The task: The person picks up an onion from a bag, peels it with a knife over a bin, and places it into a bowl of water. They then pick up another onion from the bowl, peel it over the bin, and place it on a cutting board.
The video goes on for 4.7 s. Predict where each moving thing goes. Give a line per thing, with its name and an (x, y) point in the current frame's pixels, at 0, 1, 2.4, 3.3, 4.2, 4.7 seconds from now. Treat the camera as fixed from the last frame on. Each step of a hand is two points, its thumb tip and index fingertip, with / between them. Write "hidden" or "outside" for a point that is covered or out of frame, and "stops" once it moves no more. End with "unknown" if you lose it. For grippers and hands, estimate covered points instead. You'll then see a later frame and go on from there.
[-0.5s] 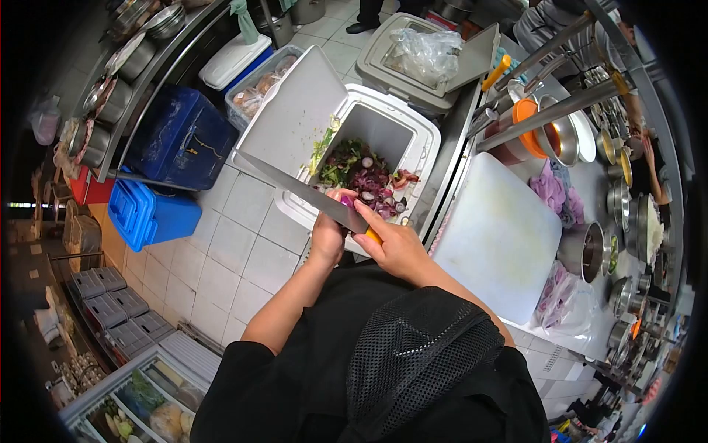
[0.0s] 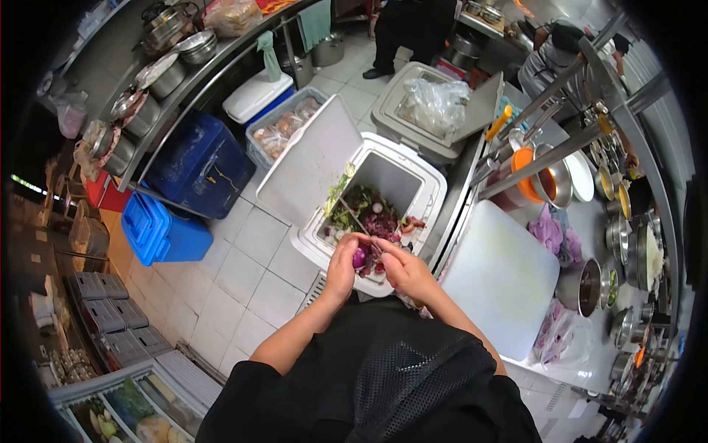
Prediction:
long knife with yellow handle: (363, 228) (373, 212) (376, 222) (338, 236) (380, 225) (383, 237)
red onion: (360, 257) (355, 240) (354, 236) (362, 246) (363, 253) (344, 249)
left hand: (352, 238)/(365, 237) (338, 215)/(360, 224) (342, 229)/(359, 221) (373, 259)/(365, 226) (377, 264)/(363, 232) (337, 251)/(347, 226)
right hand: (383, 255)/(375, 241) (394, 234)/(375, 224) (390, 237)/(382, 229) (375, 268)/(381, 231) (395, 243)/(383, 234) (389, 243)/(385, 229)

